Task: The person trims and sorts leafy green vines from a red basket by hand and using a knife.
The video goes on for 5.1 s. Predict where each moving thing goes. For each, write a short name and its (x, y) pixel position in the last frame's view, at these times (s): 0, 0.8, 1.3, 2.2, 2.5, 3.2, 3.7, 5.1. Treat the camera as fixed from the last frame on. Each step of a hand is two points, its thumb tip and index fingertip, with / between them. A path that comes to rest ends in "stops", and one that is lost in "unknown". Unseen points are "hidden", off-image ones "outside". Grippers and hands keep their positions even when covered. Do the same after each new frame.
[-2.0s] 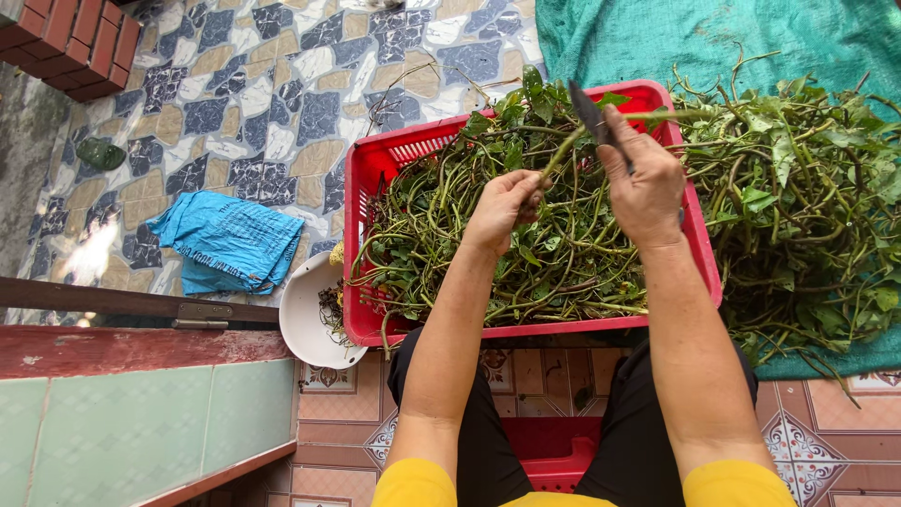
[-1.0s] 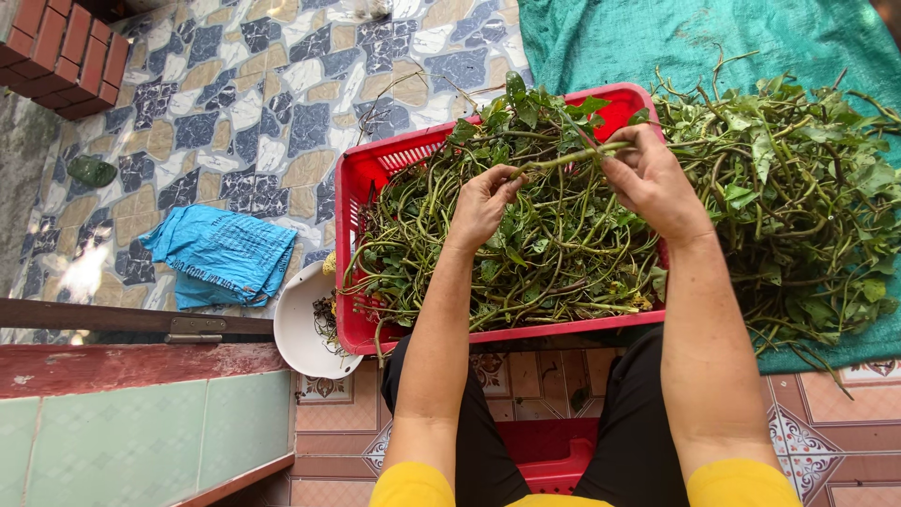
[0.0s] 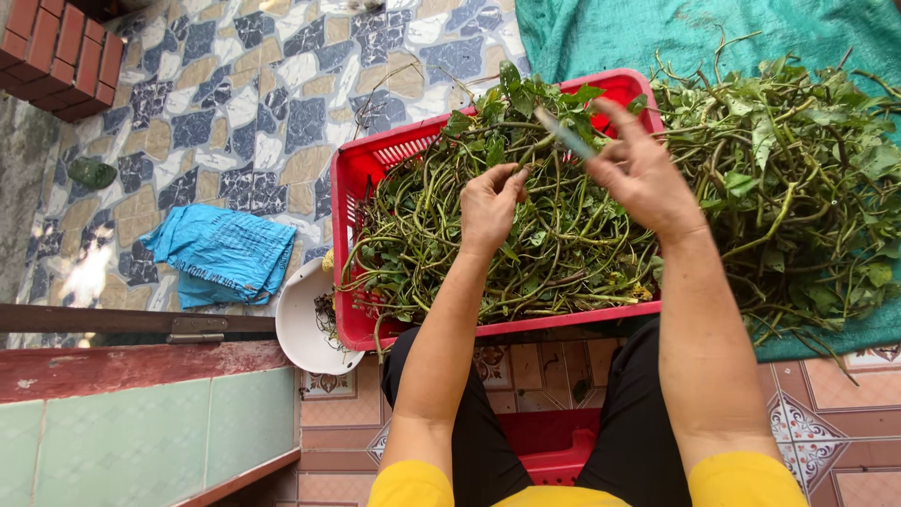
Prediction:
knife with black handle: (587, 151) (565, 157) (550, 189) (590, 163) (643, 138) (668, 133) (546, 200) (557, 176)
long green vine stem: (542, 145) (541, 163) (534, 161) (552, 161) (573, 183) (596, 166) (548, 155) (540, 166)
left hand: (522, 174)/(522, 169) (530, 185)/(536, 183) (531, 183)/(546, 184) (509, 205)/(513, 192) (482, 184)/(482, 149) (553, 191)/(562, 180) (518, 172)/(524, 174) (523, 177)/(529, 178)
right hand: (585, 167)/(602, 101) (568, 175)/(565, 136) (551, 185)/(539, 157) (598, 140)/(574, 146) (674, 115)/(626, 126) (704, 110)/(652, 124) (541, 212)/(541, 147) (560, 186)/(563, 142)

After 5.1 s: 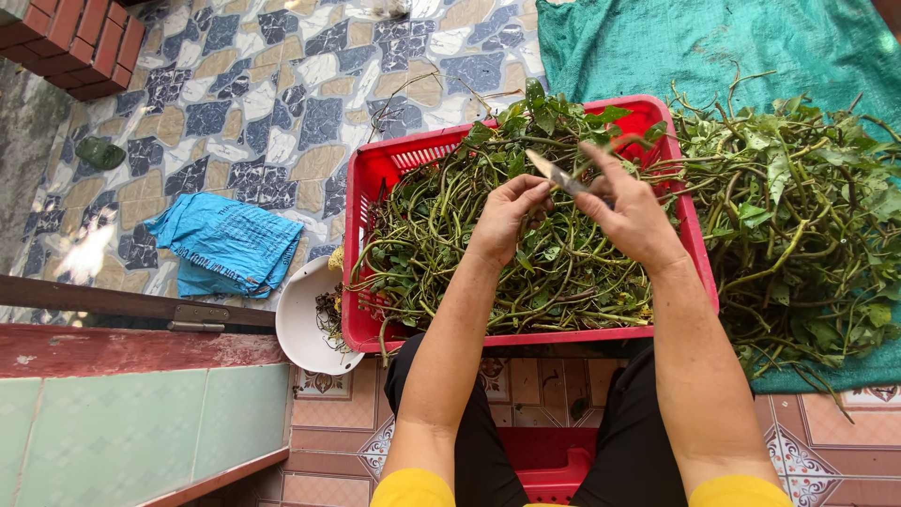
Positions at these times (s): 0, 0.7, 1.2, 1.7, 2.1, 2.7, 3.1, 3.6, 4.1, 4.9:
knife with black handle: (574, 187) (560, 222) (553, 200) (586, 200) (594, 155) (600, 160) (594, 174) (588, 162) (585, 170) (593, 195)
long green vine stem: (556, 176) (535, 187) (542, 167) (555, 171) (558, 170) (567, 186) (547, 185) (549, 178) (550, 178) (553, 188)
left hand: (539, 186)/(545, 188) (522, 179)/(529, 174) (554, 203)/(559, 197) (549, 195)/(568, 192) (553, 201)/(559, 196) (545, 200)/(551, 183) (520, 200)/(532, 179) (520, 194)/(529, 175) (534, 194)/(537, 178) (543, 200)/(562, 200)
right hand: (577, 197)/(582, 154) (549, 221)/(534, 190) (549, 213)/(554, 165) (580, 183)/(582, 139) (593, 165)/(592, 136) (603, 172)/(601, 134) (592, 186)/(613, 129) (581, 176)/(590, 141) (588, 187)/(600, 132) (593, 176)/(579, 143)

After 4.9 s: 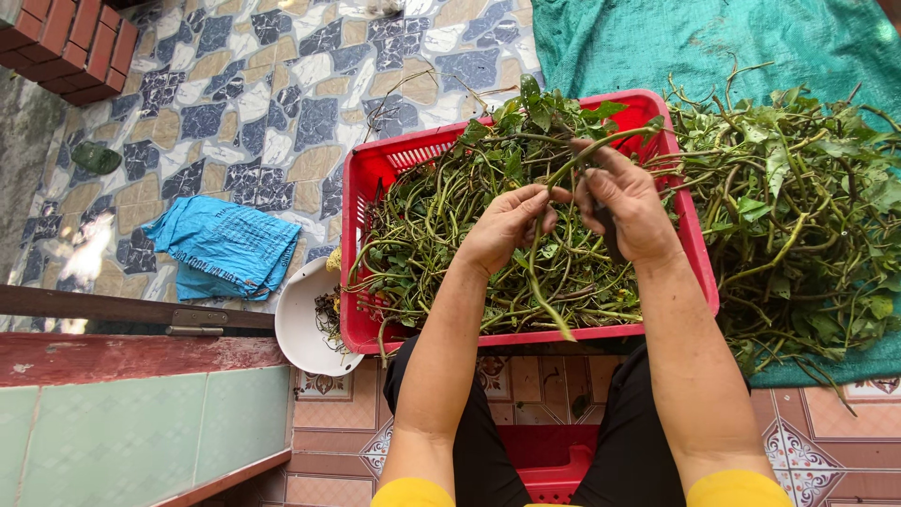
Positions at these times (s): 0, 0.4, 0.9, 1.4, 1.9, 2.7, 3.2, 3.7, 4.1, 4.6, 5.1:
knife with black handle: (593, 190) (581, 171) (587, 160) (560, 195) (584, 169) (588, 160) (574, 172) (575, 176) (582, 164) (635, 159) (617, 162)
long green vine stem: (552, 183) (541, 167) (548, 173) (560, 181) (568, 175) (583, 181) hidden hidden hidden hidden hidden
curved leafy green vine: hidden hidden hidden hidden hidden hidden hidden hidden (514, 162) (546, 165) (565, 169)
left hand: (542, 196)/(561, 196) (535, 187)/(536, 173) (536, 188)/(541, 179) (538, 194)/(546, 190) (516, 152)/(520, 150) (470, 146)/(505, 133) (540, 195)/(538, 180) (454, 195)/(420, 178) (492, 162)/(483, 164) (584, 185)/(573, 184) (513, 166)/(495, 158)
right hand: (593, 171)/(578, 138) (573, 181)/(589, 139) (580, 176)/(596, 130) (562, 200)/(574, 171) (572, 195)/(584, 181) (565, 187)/(574, 180) (563, 194)/(564, 192) (567, 189)/(575, 175) (569, 188)/(589, 155) (602, 155)/(610, 147) (611, 188)/(612, 176)

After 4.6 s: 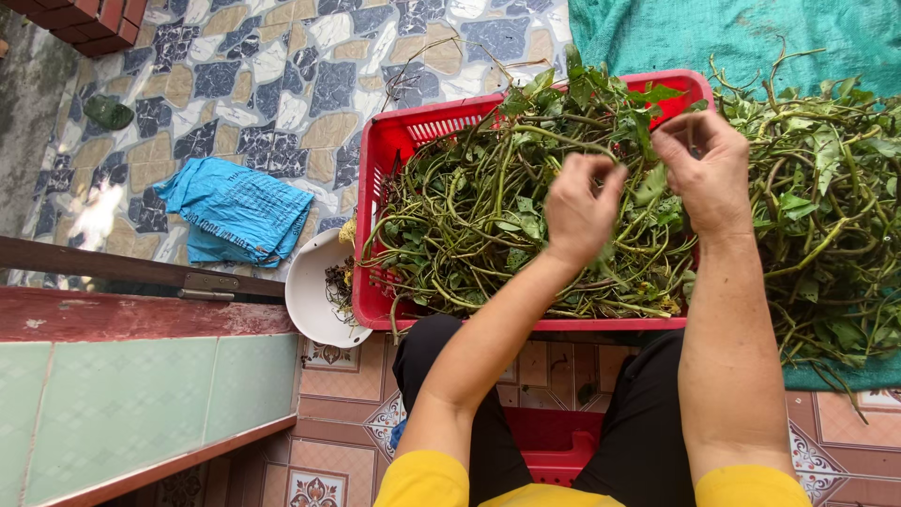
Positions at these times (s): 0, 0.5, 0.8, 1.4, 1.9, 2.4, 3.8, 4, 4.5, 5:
knife with black handle: (684, 145) (660, 147) (733, 128) (711, 131) (819, 129) (660, 172) (639, 137) (657, 153) (668, 164) (658, 156)
curved leafy green vine: (584, 145) (603, 151) (642, 114) (654, 91) (691, 195) (587, 122) (602, 139) (609, 131) (614, 139) (604, 133)
left hand: (623, 169)/(610, 168) (549, 144)/(530, 134) (580, 122)/(585, 123) (589, 135)/(586, 118) (655, 215)/(648, 206) (573, 146)/(580, 134) (555, 166)/(554, 161) (564, 152)/(565, 144) (597, 173)/(581, 125) (549, 131)/(539, 128)
right hand: (649, 137)/(657, 129) (650, 174)/(653, 162) (709, 142)/(715, 134) (714, 119)/(691, 131) (863, 90)/(834, 115) (645, 168)/(662, 98) (645, 150)/(655, 138) (660, 143)/(653, 144) (677, 140)/(658, 145) (681, 128)/(640, 151)

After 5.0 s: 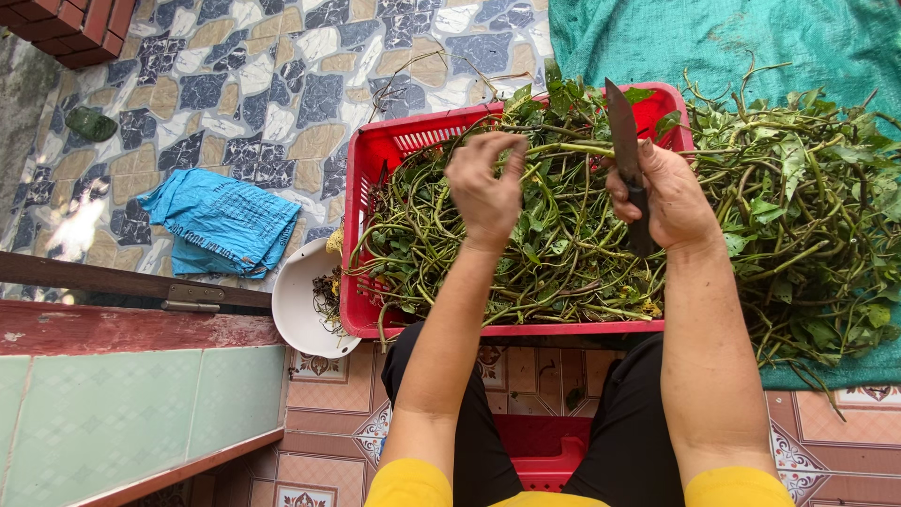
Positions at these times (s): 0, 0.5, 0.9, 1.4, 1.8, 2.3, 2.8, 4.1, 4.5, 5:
knife with black handle: (631, 169) (694, 154) (766, 168) (647, 126) (575, 184) (743, 144) (620, 179) (615, 187) (573, 211) (629, 187)
curved leafy green vine: (580, 148) (606, 139) (577, 149) (588, 150) (575, 179) (595, 175) (599, 165) (560, 152) (517, 151) (613, 147)
left hand: (529, 147)/(520, 144) (535, 176)/(539, 176) (536, 167)/(548, 180) (544, 173)/(556, 186) (556, 183)/(570, 190) (557, 196)/(564, 199) (568, 188)/(576, 183) (548, 161)/(554, 156) (521, 162)/(528, 152) (552, 169)/(555, 155)
right hand: (650, 143)/(614, 164) (709, 123)/(687, 136) (802, 115)/(858, 90) (628, 140)/(641, 107) (579, 188)/(581, 170) (754, 100)/(764, 97) (622, 160)/(593, 158) (616, 163)/(596, 147) (565, 204)/(552, 159) (629, 155)/(609, 148)

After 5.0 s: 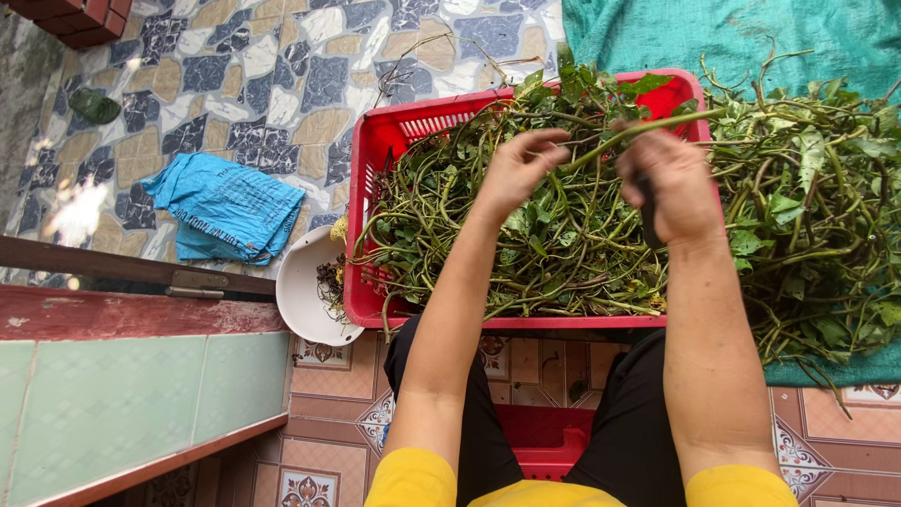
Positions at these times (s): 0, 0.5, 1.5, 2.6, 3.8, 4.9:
knife with black handle: (642, 176) (723, 140) (654, 134) (716, 145) (779, 135) (677, 153)
green vine with leafy tip: hidden (553, 109) (566, 125) (664, 145) (645, 189) (612, 125)
left hand: (561, 156)/(564, 141) (559, 131)/(547, 111) (521, 142)/(518, 139) (605, 187)/(616, 188) (607, 204)/(605, 210) (614, 165)/(612, 165)
right hand: (642, 142)/(621, 134) (763, 118)/(721, 113) (630, 146)/(635, 139) (693, 128)/(686, 120) (792, 89)/(817, 90) (649, 148)/(641, 149)

